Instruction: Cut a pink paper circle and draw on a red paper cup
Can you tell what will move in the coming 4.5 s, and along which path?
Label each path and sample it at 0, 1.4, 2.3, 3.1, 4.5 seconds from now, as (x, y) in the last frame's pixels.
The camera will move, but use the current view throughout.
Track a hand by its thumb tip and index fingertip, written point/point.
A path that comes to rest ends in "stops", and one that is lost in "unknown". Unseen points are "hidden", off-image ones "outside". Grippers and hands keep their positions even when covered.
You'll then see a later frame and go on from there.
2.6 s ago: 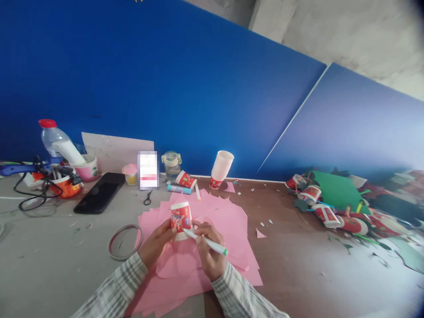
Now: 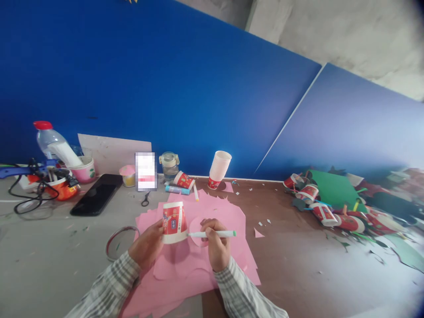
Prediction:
white marker with green end: (211, 234) (201, 242) (206, 238) (207, 238) (210, 236)
left hand: (165, 227)/(173, 218) (174, 232)/(177, 215) (173, 232)/(177, 215) (173, 232)/(177, 215) (170, 230)/(174, 212)
right hand: (208, 228)/(203, 234) (194, 239)/(189, 233) (200, 233)/(194, 229) (201, 234)/(196, 231) (206, 232)/(199, 229)

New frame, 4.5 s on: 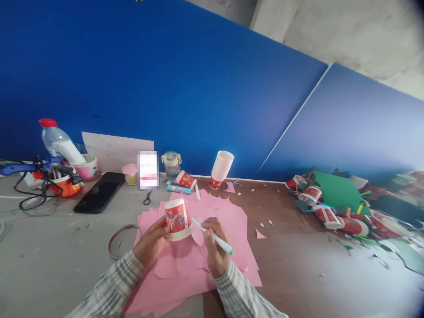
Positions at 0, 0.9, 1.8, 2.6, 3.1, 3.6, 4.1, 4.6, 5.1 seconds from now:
white marker with green end: (212, 237) (207, 243) (202, 246) (208, 242) (203, 248) (203, 246) (201, 246) (201, 244) (210, 235)
right hand: (208, 232)/(201, 229) (201, 239)/(195, 237) (195, 242)/(189, 239) (203, 238)/(196, 236) (196, 243)/(189, 241) (197, 242)/(191, 239) (194, 242)/(188, 239) (195, 241)/(189, 237) (208, 231)/(202, 222)

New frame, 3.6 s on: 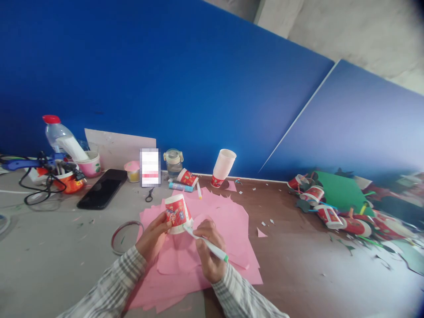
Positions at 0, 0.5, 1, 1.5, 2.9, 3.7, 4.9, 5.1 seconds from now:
white marker with green end: (206, 243) (203, 243) (204, 241) (213, 232) (210, 231) (214, 233) (208, 241) (207, 243)
left hand: (174, 223)/(177, 209) (175, 223)/(178, 209) (176, 224)/(178, 211) (174, 223)/(177, 209) (182, 239)/(185, 216) (187, 238)/(184, 214) (183, 234)/(179, 213) (184, 235)/(179, 211)
right hand: (200, 239)/(194, 236) (196, 239)/(191, 236) (197, 238)/(191, 234) (210, 228)/(204, 219) (202, 232)/(202, 219) (213, 226)/(203, 224) (207, 234)/(196, 233) (205, 235)/(193, 236)

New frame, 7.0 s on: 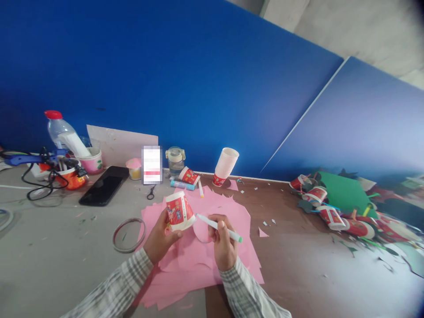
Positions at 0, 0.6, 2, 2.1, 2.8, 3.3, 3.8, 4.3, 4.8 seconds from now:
red paper cup: (179, 211) (179, 211) (180, 212) (180, 212) (181, 212) (184, 216) (186, 214) (185, 218) (183, 221)
white marker with green end: (220, 228) (219, 231) (221, 223) (221, 221) (211, 219) (207, 222) (207, 222) (205, 225) (217, 221)
left hand: (185, 231)/(179, 208) (185, 231)/(179, 208) (185, 231)/(180, 209) (185, 232)/(180, 209) (183, 233)/(179, 208) (186, 239)/(181, 206) (187, 241)/(176, 202) (191, 239)/(170, 201) (187, 234)/(173, 204)
right hand: (220, 222)/(209, 220) (216, 224)/(207, 224) (221, 219)/(213, 211) (221, 217)/(216, 206) (202, 224)/(203, 209) (202, 227)/(199, 211) (203, 227)/(200, 210) (201, 232)/(195, 215) (205, 228)/(209, 210)

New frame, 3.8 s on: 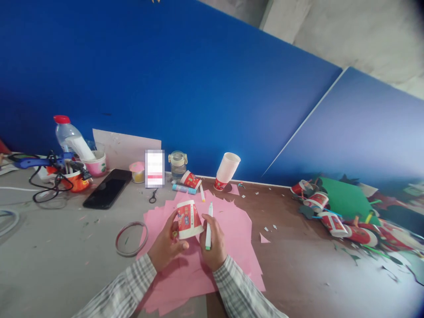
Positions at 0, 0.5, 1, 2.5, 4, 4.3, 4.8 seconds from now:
red paper cup: (188, 219) (187, 223) (185, 226) (186, 229) stops
white marker with green end: (209, 227) (207, 230) (219, 227) (218, 228) (216, 229) (218, 229) (214, 232)
right hand: (205, 232)/(202, 215) (203, 237)/(198, 220) (207, 234)/(211, 215) (210, 225)/(207, 225) (209, 227)/(205, 226) (211, 226)/(208, 231) (206, 230)/(202, 229)

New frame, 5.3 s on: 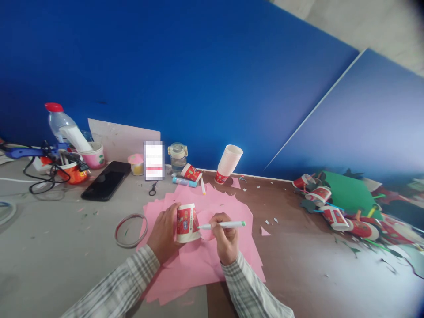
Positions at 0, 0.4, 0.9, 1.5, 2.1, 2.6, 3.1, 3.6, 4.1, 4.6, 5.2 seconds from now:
white marker with green end: (222, 225) (210, 228) (222, 227) (218, 226) (219, 226) (220, 223) (216, 225) (212, 227) (209, 228) (208, 233) (207, 231)
right hand: (214, 222)/(210, 228) (201, 227)/(197, 224) (213, 224)/(211, 232) (211, 225)/(208, 232) (211, 225)/(209, 232) (212, 220)/(209, 227) (207, 223)/(204, 222) (204, 225)/(201, 224) (200, 225)/(197, 224) (198, 229)/(195, 226) (196, 227)/(193, 226)

